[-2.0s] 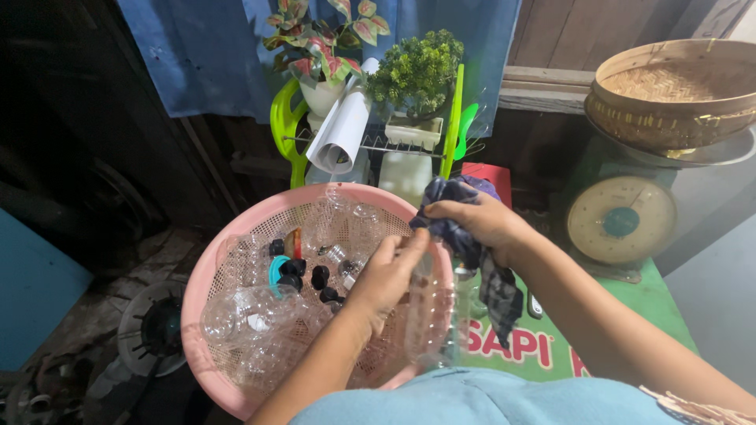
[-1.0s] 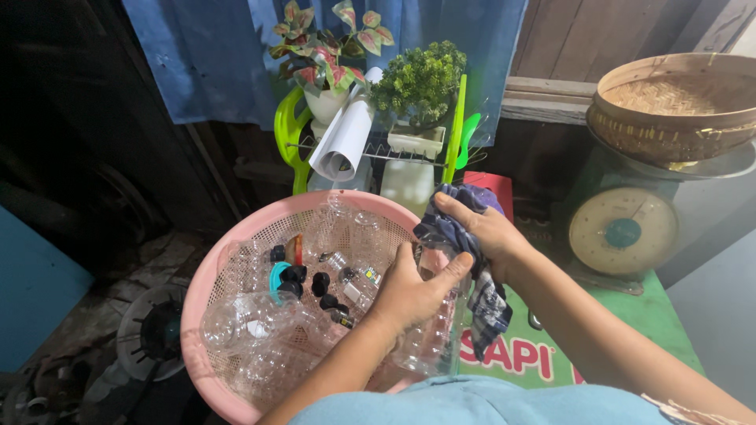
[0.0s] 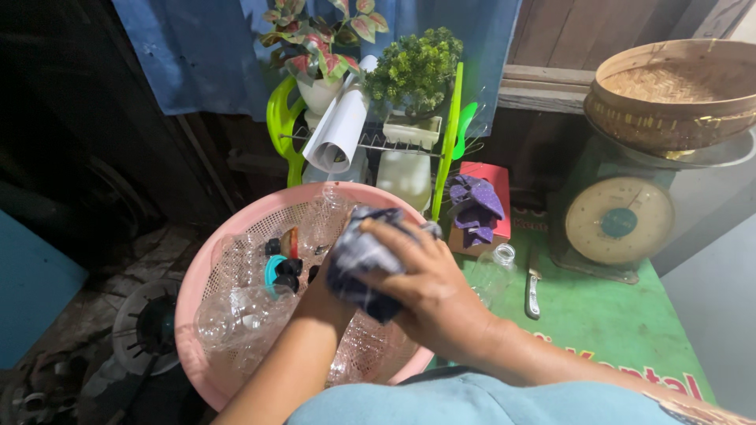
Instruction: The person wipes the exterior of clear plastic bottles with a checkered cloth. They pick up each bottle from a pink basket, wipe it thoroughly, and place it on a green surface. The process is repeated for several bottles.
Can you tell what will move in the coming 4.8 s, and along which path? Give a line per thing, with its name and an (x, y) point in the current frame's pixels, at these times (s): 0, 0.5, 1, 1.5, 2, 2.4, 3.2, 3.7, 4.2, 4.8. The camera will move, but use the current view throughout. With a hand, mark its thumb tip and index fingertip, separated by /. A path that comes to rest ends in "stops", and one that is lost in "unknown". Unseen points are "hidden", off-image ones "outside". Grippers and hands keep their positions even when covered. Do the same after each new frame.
dark blue checkered cloth: (369, 262) (399, 261) (403, 265) (428, 260) (469, 258) (453, 264) (550, 240) (597, 266) (564, 265) (571, 221)
clear plastic bottle: (366, 242) (376, 255) (379, 260) (398, 266) (441, 283) (421, 267) (506, 297) (564, 292) (535, 283) (543, 276)
left hand: (350, 206)/(399, 218) (357, 217)/(411, 218) (356, 227)/(415, 227) (374, 215)/(412, 231) (415, 219)/(425, 245) (397, 210)/(418, 238) (516, 273)/(484, 247) (480, 283)/(451, 255) (473, 283)/(447, 256) (493, 259)/(483, 262)
right hand: (388, 309)/(357, 273) (395, 290)/(398, 239) (394, 287)/(400, 251) (412, 257)/(411, 236) (444, 200)/(423, 227) (437, 243)/(421, 253) (504, 211)/(503, 206) (565, 258)/(589, 228) (541, 258)/(551, 240) (595, 175)/(578, 172)

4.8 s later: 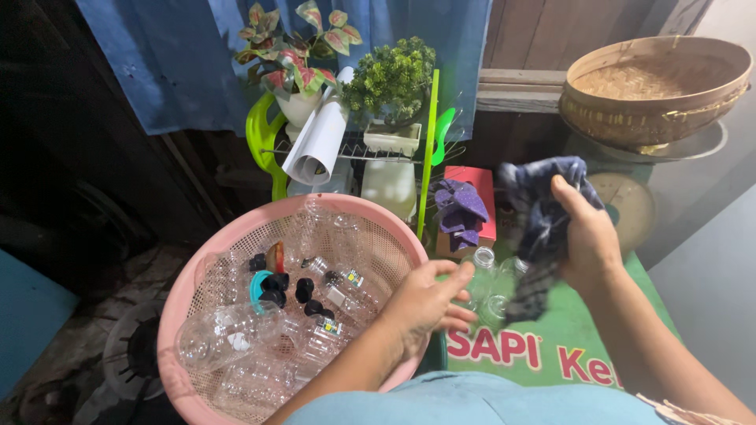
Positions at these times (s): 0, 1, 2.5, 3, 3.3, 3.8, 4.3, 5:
dark blue checkered cloth: (541, 224) (440, 274) (436, 260) (418, 278) (441, 255) (423, 272) (448, 269) (470, 235)
clear plastic bottle: (352, 293) (352, 293) (389, 268) (392, 271) (415, 284) (397, 269) (410, 275) (451, 302)
left hand: (467, 267)/(460, 270) (412, 256)/(402, 252) (378, 245)/(362, 241) (383, 226)/(377, 230) (400, 232)/(407, 241) (391, 227)/(382, 232) (398, 231)/(387, 229) (433, 241)/(444, 238)
right hand: (559, 179)/(544, 176) (440, 251)/(427, 251) (447, 208)/(439, 201) (406, 262)/(401, 225) (432, 217)/(420, 221) (411, 269)/(422, 225) (440, 235)/(428, 246) (449, 190)/(435, 215)

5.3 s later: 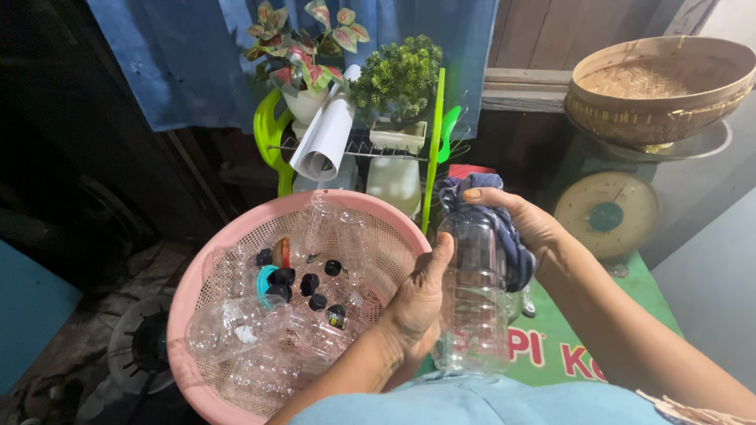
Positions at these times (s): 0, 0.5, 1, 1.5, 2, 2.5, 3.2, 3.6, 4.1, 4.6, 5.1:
dark blue checkered cloth: (496, 227) (485, 226) (503, 231) (481, 228) (500, 231) (484, 228) (465, 229) (397, 288) (441, 244) (433, 281) (453, 232)
clear plastic bottle: (472, 293) (453, 285) (462, 286) (448, 294) (459, 293) (445, 294) (444, 279) (399, 245) (428, 287) (398, 258) (444, 298)
left hand: (445, 238)/(484, 249) (494, 294)/(437, 240) (462, 250)/(493, 260) (489, 295)/(437, 229) (456, 255)/(489, 266) (492, 300)/(432, 237) (426, 218)/(433, 230) (370, 222)/(412, 229) (389, 237)/(427, 254) (371, 215)/(394, 218) (408, 228)/(425, 233)
right hand: (471, 193)/(458, 207) (460, 199)/(454, 203) (481, 189)/(465, 201) (456, 209)/(454, 207) (480, 192)/(458, 208) (458, 207)/(458, 203) (460, 198)/(443, 205) (394, 326)/(381, 265) (427, 223)/(417, 217) (413, 280)/(423, 240) (419, 206)/(422, 215)

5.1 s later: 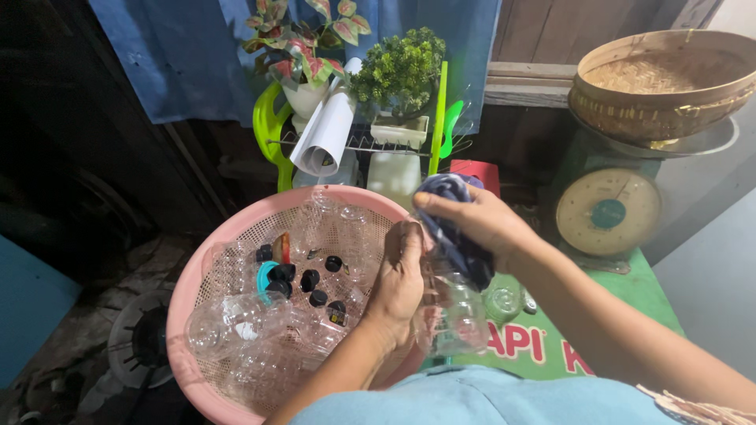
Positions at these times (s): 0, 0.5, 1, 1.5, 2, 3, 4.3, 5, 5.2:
dark blue checkered cloth: (456, 227) (468, 223) (469, 228) (427, 239) (464, 235) (385, 271) (408, 256) (439, 227) (455, 224)
clear plastic bottle: (446, 293) (448, 293) (444, 288) (439, 305) (439, 303) (380, 238) (367, 250) (421, 283) (435, 295)
left hand: (411, 222)/(428, 227) (448, 226)/(438, 227) (425, 209)/(446, 228) (404, 229)/(435, 243) (417, 223)/(439, 247) (351, 207)/(385, 209) (344, 216)/(395, 218) (406, 214)/(418, 228) (451, 249)/(435, 225)
right hand: (423, 200)/(425, 210) (440, 201)/(437, 205) (451, 190)/(436, 207) (400, 233)/(416, 191) (435, 214)/(426, 221) (376, 307)/(367, 236) (404, 267)/(394, 224) (419, 196)/(412, 203) (418, 209)/(421, 204)

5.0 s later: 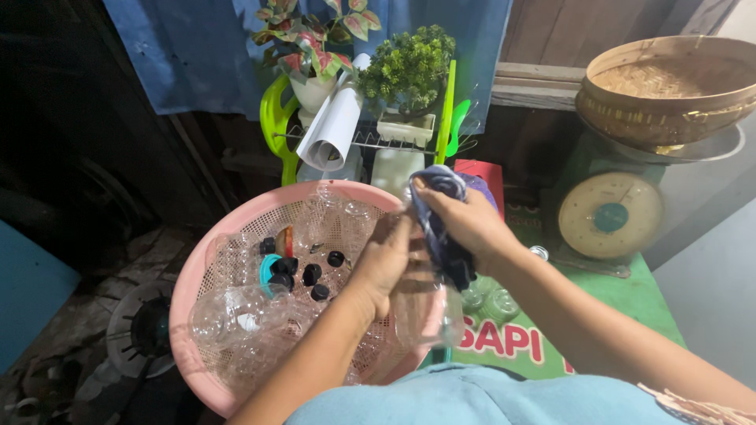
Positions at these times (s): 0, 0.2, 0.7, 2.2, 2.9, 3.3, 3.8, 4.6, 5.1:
dark blue checkered cloth: (443, 224) (459, 221) (513, 247) (454, 262) (403, 293) (402, 291) (404, 237) (393, 282) (388, 253)
clear plastic bottle: (425, 281) (442, 290) (495, 282) (458, 328) stops
clear plastic bottle: (240, 313) (240, 313) (240, 313) (240, 313) (240, 313) (241, 324) (360, 277) (348, 257) (383, 295)
left hand: (410, 211)/(421, 225) (455, 247)/(438, 222) (451, 242)/(420, 208) (397, 281)/(388, 259) (352, 314)/(321, 301) (354, 305)/(335, 291) (328, 225)/(345, 220) (310, 193)/(336, 198) (353, 217)/(366, 210)
right hand: (423, 193)/(416, 199) (423, 206)/(425, 201) (486, 237)/(500, 201) (425, 247)/(432, 235) (367, 271)/(373, 255) (372, 270)/(376, 259) (395, 189)/(410, 161) (368, 256)/(373, 217) (360, 234)/(360, 186)

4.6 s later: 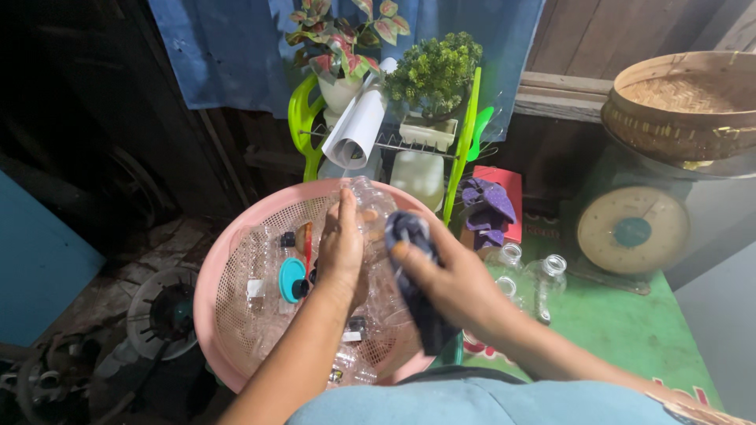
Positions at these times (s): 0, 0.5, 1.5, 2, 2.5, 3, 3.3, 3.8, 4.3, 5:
dark blue checkered cloth: (419, 277) (415, 249) (462, 219) (484, 201) (470, 212) (490, 200) (479, 213) stops
clear plastic bottle: (380, 248) (411, 286) (438, 292) (456, 281) (435, 283) (456, 276) (440, 283) (447, 281) (445, 287) (437, 283)
left hand: (342, 187)/(365, 194) (380, 214)/(393, 208) (482, 284)/(401, 227) (453, 256)/(471, 227) (486, 282)/(425, 209) (438, 243)/(476, 236) (469, 265)/(430, 214) (453, 257)/(464, 223) (464, 236)/(450, 228) (437, 216)/(435, 223)
right hand: (396, 250)/(403, 213) (389, 229)/(392, 182) (429, 201)/(429, 201) (449, 175)/(433, 167) (437, 188)/(441, 185) (462, 167)/(446, 165) (446, 188)/(448, 183) (453, 175)/(442, 173) (448, 181)/(443, 182) (452, 176)/(453, 187)

